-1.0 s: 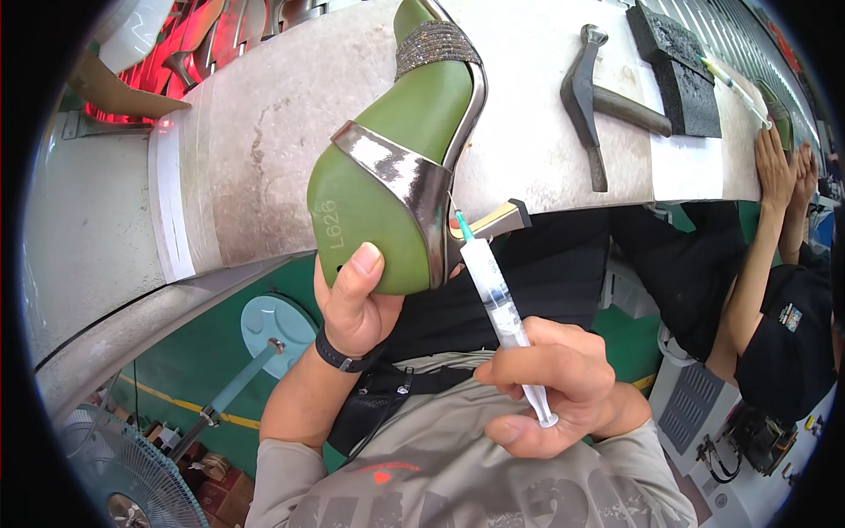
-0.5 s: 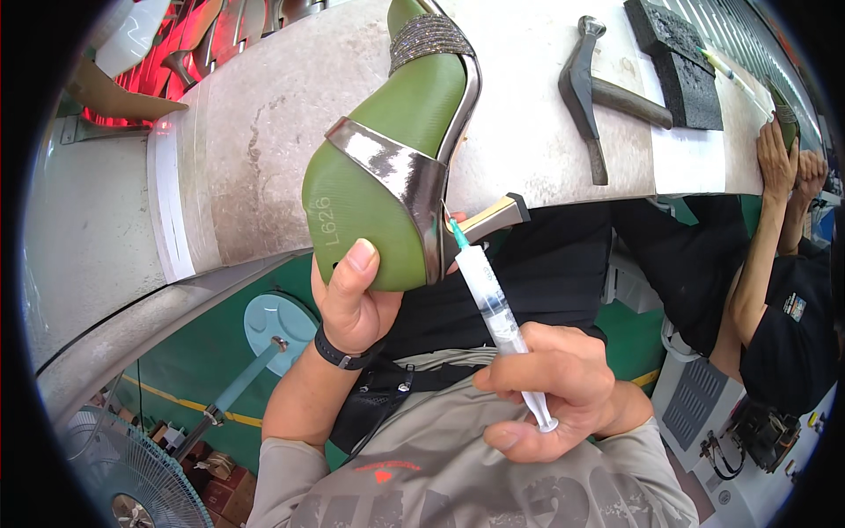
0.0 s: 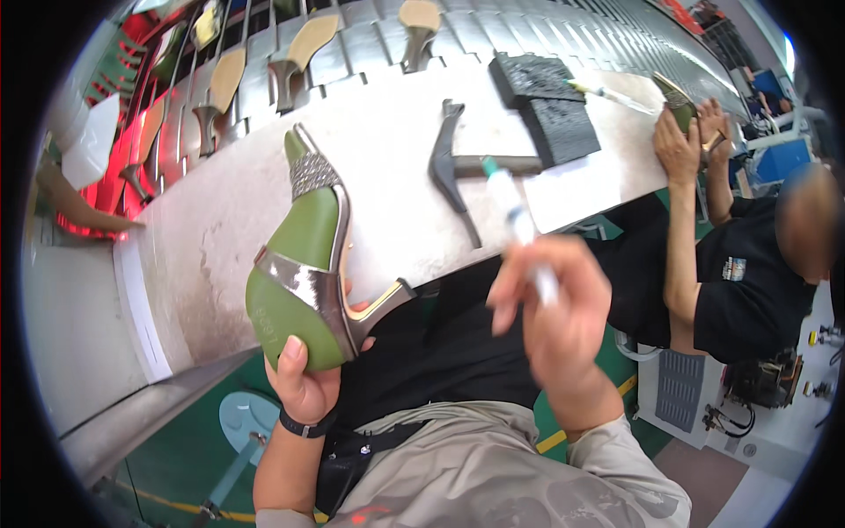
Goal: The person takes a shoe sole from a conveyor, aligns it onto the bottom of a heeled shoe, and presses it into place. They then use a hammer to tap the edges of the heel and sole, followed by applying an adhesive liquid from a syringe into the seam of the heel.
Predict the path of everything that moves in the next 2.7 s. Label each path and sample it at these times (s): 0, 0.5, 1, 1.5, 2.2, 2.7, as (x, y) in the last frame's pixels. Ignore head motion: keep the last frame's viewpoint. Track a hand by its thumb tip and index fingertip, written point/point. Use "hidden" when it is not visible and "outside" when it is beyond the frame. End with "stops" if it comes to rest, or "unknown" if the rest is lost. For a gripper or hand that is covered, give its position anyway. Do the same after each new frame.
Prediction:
metallic heeled sandal on green last: (309, 257) (307, 260) (309, 256) (309, 266) (345, 331) (331, 328)
clear syringe with green needle hub: (519, 224) (576, 136) (560, 137) stops
left hand: (291, 331)/(305, 272) (291, 329)/(306, 269) (296, 330)/(325, 274) (295, 339)/(324, 276) (349, 432)/(340, 362) (332, 427)/(331, 359)
right hand: (530, 299)/(513, 246) (593, 141)/(608, 125) (367, 351)/(355, 288) (407, 393)/(382, 343) (421, 319)/(418, 314) (382, 276)/(384, 286)

